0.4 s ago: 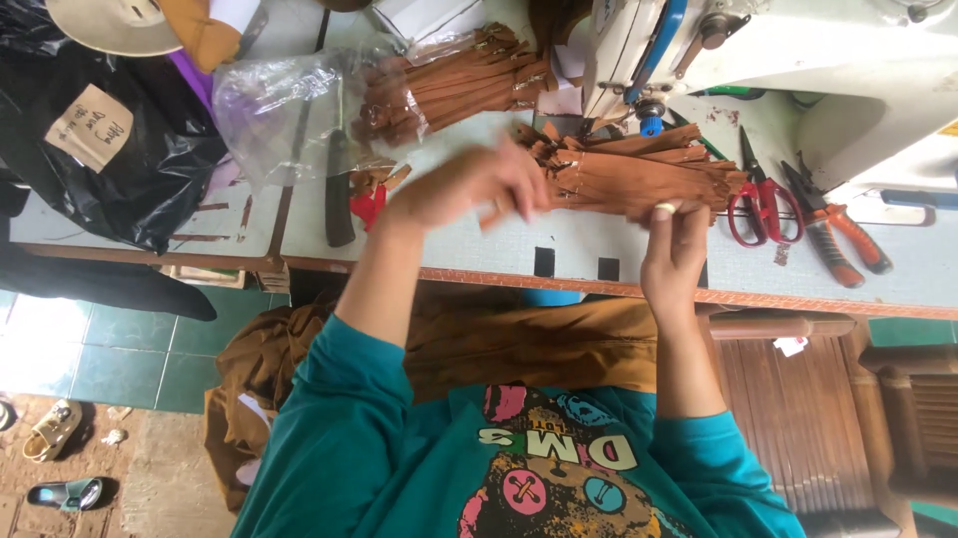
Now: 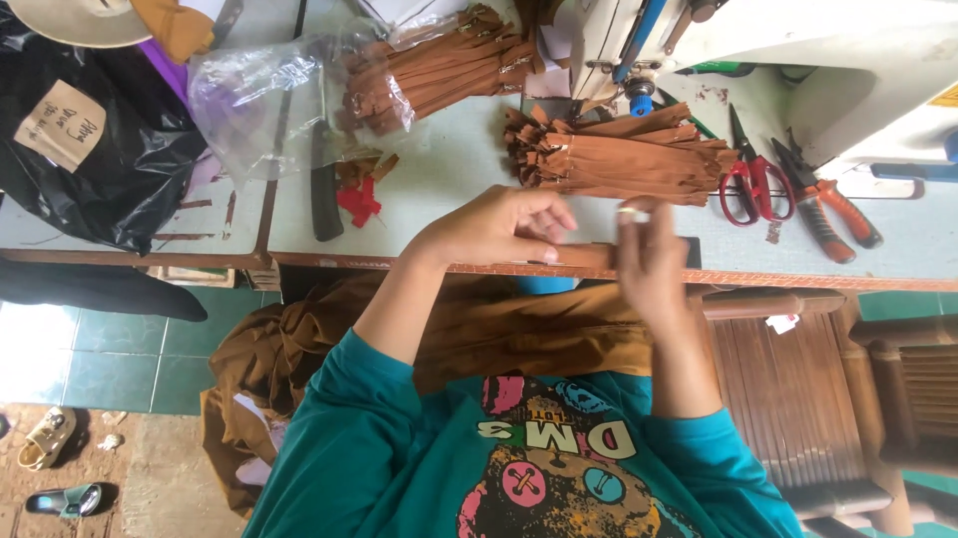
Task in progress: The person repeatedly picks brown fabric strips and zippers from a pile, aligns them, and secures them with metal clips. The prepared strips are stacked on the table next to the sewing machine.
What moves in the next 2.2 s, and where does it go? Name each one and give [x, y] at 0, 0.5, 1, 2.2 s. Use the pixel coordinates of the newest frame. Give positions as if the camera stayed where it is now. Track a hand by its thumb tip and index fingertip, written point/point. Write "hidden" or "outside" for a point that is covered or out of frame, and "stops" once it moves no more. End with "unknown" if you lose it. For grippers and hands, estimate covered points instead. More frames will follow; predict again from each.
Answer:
small pale tailor's chalk: [630, 214] [637, 209] hidden [648, 252]
left hand: [557, 257]/[573, 230] [554, 253]/[555, 213] [551, 255]/[550, 246] [549, 256]/[544, 235]
right hand: [625, 217]/[625, 207] [634, 217]/[647, 216] [644, 226]/[641, 218] [647, 253]/[649, 256]

